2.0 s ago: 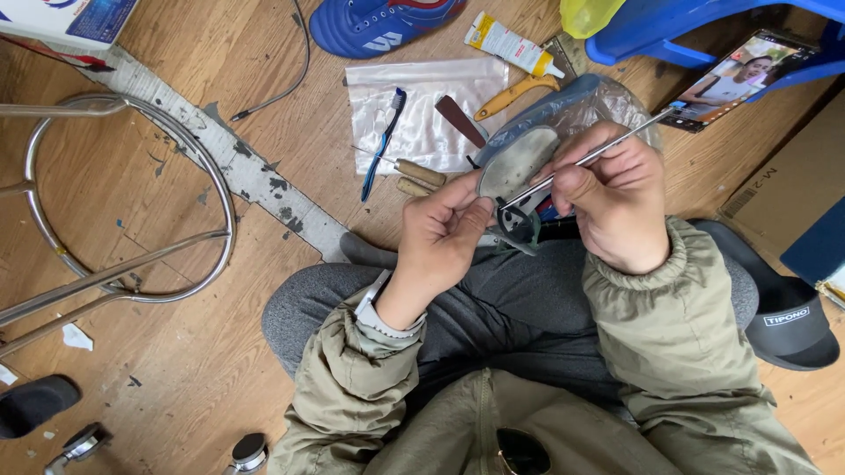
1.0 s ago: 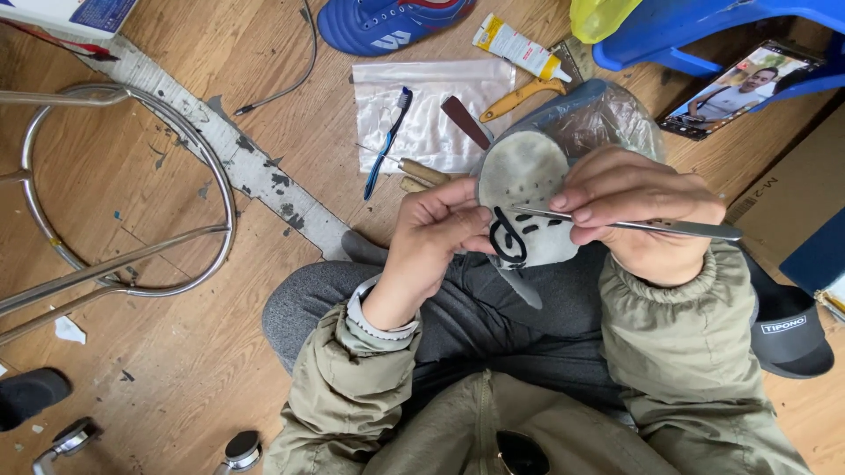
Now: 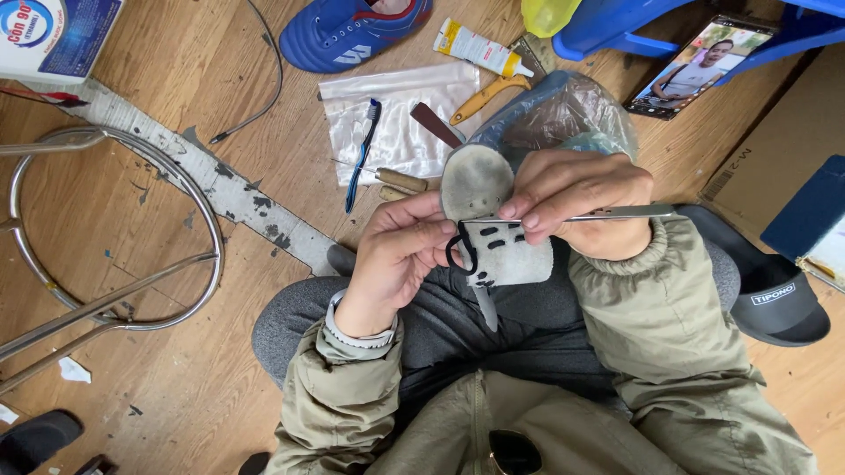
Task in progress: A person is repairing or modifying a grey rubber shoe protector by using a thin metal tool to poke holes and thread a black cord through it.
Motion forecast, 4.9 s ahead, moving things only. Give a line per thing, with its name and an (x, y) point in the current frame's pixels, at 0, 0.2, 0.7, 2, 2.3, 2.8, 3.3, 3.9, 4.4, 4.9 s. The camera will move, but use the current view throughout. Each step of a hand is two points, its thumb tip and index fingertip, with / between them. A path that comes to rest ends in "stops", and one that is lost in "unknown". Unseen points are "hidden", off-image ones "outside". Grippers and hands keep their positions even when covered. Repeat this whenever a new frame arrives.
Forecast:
grey perforated rubber insole: (490, 215) (492, 213) (477, 181) (482, 187) (478, 185) (480, 186) (481, 182) (477, 184) (486, 200) (492, 212)
metal tweezers: (570, 215) (571, 204) (568, 139) (541, 158) (543, 153) (540, 160) (549, 153) (546, 154) (591, 215) (585, 255)
black cord: (461, 249) (463, 248) (465, 228) (483, 232) (482, 229) (481, 231) (482, 230) (475, 233) (471, 253) (472, 269)
left hand: (448, 224)/(462, 210) (448, 224)/(466, 202) (439, 214)/(446, 184) (453, 209)/(464, 177) (450, 209)/(458, 177) (451, 215)/(459, 186) (449, 215)/(457, 182) (444, 212)/(452, 178) (444, 227)/(459, 201) (450, 240)/(466, 213)
right hand: (525, 234)/(528, 230) (527, 221)/(527, 217) (537, 149)/(539, 142) (514, 157)/(520, 147) (513, 162)/(520, 155) (515, 171)/(523, 166) (520, 161)/(525, 160) (516, 165)/(521, 160) (542, 243)/(549, 218) (521, 275)/(531, 248)

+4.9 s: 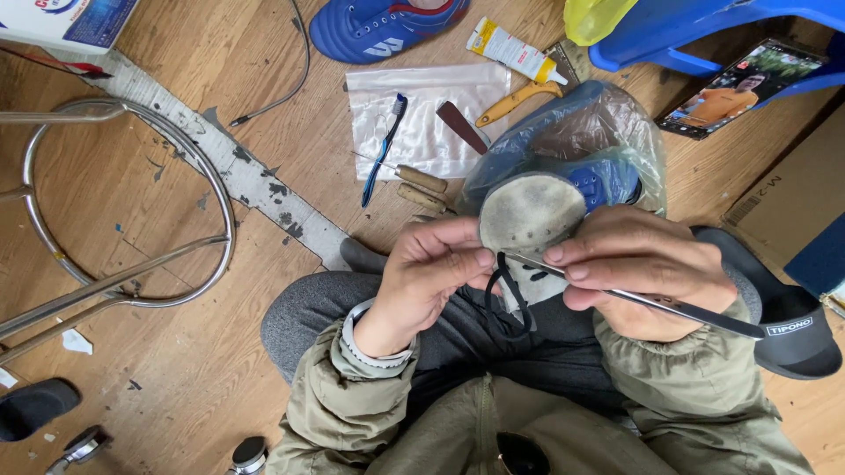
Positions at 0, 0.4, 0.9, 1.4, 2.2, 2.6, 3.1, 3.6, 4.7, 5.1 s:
grey perforated rubber insole: (531, 235) (530, 229) (526, 230) (527, 229) (508, 224) (500, 200) (475, 185) (444, 270) (462, 270) (484, 236)
metal tweezers: (634, 296) (632, 280) (634, 243) (629, 252) (601, 216) (712, 142) (552, 201) (589, 269) (575, 205) (589, 177)
black cord: (508, 296) (513, 295) (517, 301) (515, 299) (508, 266) (499, 179) (471, 168) (428, 256) (423, 238) (450, 159)
left hand: (485, 260)/(503, 233) (489, 257)/(504, 234) (496, 259)/(508, 241) (495, 259)/(509, 240) (487, 249)/(499, 227) (467, 231)/(429, 164) (434, 211)/(430, 182) (446, 214)/(466, 176) (453, 206)/(514, 221) (390, 192)/(490, 178)
right hand: (560, 307)/(576, 281) (563, 293)/(576, 269) (593, 263)/(596, 253) (581, 271)/(584, 254) (602, 237)/(595, 224) (695, 140)/(688, 139) (528, 216)/(527, 215) (582, 299)/(552, 297) (553, 214)/(538, 221) (580, 172)/(565, 187)

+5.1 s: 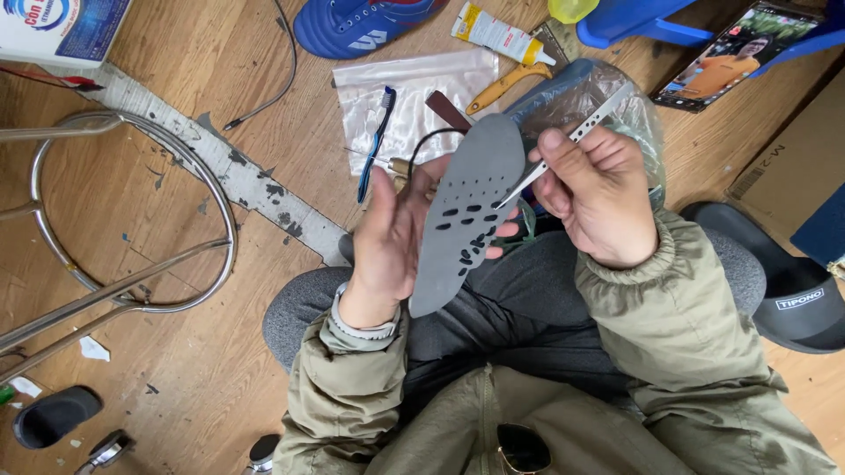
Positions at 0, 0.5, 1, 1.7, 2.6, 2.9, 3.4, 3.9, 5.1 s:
grey perforated rubber insole: (466, 211) (486, 182) (444, 179) (462, 187) (507, 229) (502, 231) (503, 217) stops
metal tweezers: (565, 145) (581, 141) (591, 180) (533, 188) (550, 194) (555, 189) (596, 164) (597, 194) (583, 200)
black cord: (428, 137) (478, 123) (499, 127) (452, 129) (480, 178) hidden hidden hidden hidden
left hand: (370, 171)/(471, 155) (496, 213)/(487, 207) (458, 192)/(455, 185) (447, 200)/(455, 179) (473, 215)/(448, 154) (477, 232)/(481, 203) (480, 219)/(482, 191) (489, 221)/(497, 194) (478, 215)/(496, 199)
right hand: (556, 141)/(543, 157) (558, 130)/(549, 149) (582, 170)/(566, 166) (531, 190)/(513, 207) (537, 215)/(535, 229) (542, 204)/(531, 222) (565, 170)/(553, 173) (565, 196)/(553, 193) (563, 203)/(542, 206)

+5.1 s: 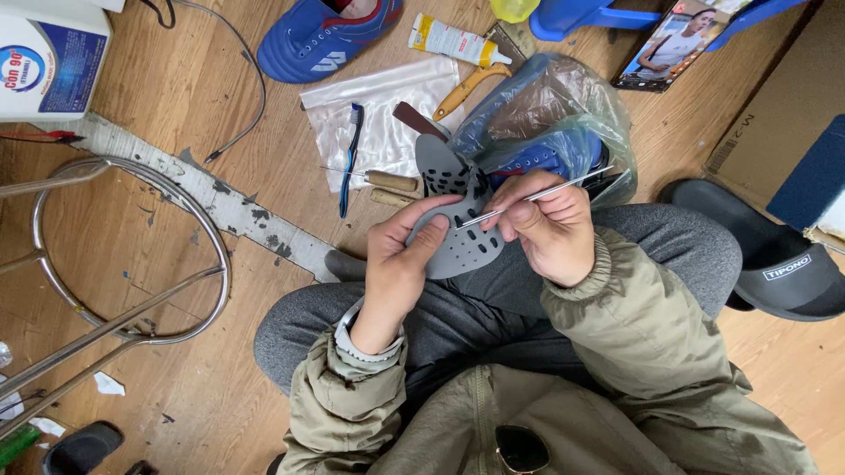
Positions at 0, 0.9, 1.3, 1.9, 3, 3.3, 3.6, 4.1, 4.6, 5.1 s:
grey perforated rubber insole: (459, 219) (457, 210) (462, 212) (460, 204) (458, 194) (460, 195) (466, 215) (460, 220) (465, 248) (470, 245)
metal tweezers: (535, 197) (535, 188) (560, 174) (543, 174) (544, 169) (540, 168) (534, 168) (559, 170) (568, 219) (552, 220)
black cord: hidden hidden hidden (415, 191) (415, 195) (416, 197) (439, 209) (474, 229) (463, 238) (474, 243)
left hand: (439, 221)/(456, 204) (440, 220)/(459, 199) (438, 217)/(455, 197) (442, 220)/(459, 197) (451, 220)/(465, 190) (454, 219)/(468, 192) (451, 221)/(467, 202) (450, 227)/(464, 207) (441, 234)/(458, 212) (449, 239)/(465, 220)
right hand: (514, 202)/(499, 206) (518, 192)/(502, 196) (545, 168)/(525, 180) (527, 168)/(509, 183) (526, 160)/(513, 177) (522, 162)/(510, 178) (528, 166)/(508, 186) (543, 167)/(525, 184) (539, 235)/(522, 224) (525, 233)/(510, 226)

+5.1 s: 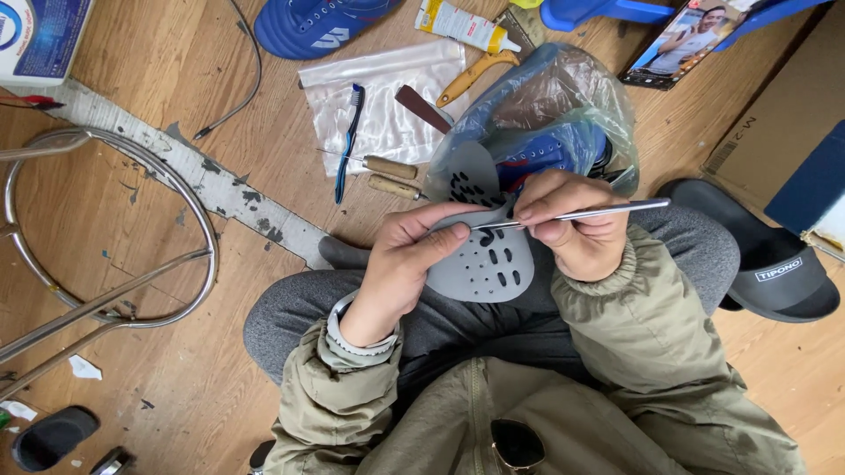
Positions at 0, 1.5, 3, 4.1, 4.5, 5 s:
grey perforated rubber insole: (481, 237) (469, 227) (454, 225) (465, 227) (470, 231) (472, 231)
metal tweezers: (570, 215) (550, 185) (573, 202) (563, 193) (560, 200) (573, 211)
black cord: (487, 236) (490, 224) (495, 234) (507, 231) (521, 239) (515, 237)
right hand: (542, 227)/(525, 219) (565, 179)/(533, 186) (577, 209)/(549, 207) (570, 198)/(546, 201) (572, 199)/(547, 208) (562, 220)/(541, 217)

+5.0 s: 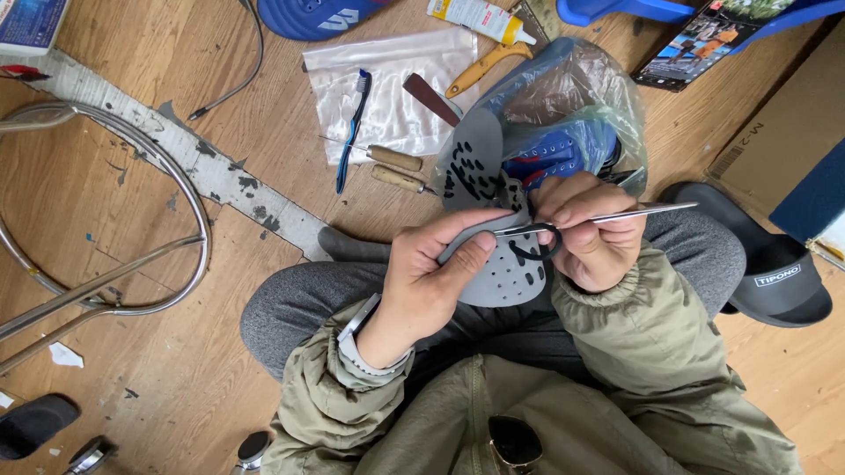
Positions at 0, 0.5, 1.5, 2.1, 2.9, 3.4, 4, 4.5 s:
metal tweezers: (599, 218) (603, 206) (588, 201) (599, 205) (595, 211) (599, 211) (603, 205) (594, 192)
right hand: (588, 226)/(564, 221) (604, 213)/(576, 210) (609, 201)/(576, 209) (601, 211)/(572, 211) (599, 220)/(572, 220) (593, 222)/(569, 219) (609, 213)/(577, 210) (607, 198)/(578, 200)

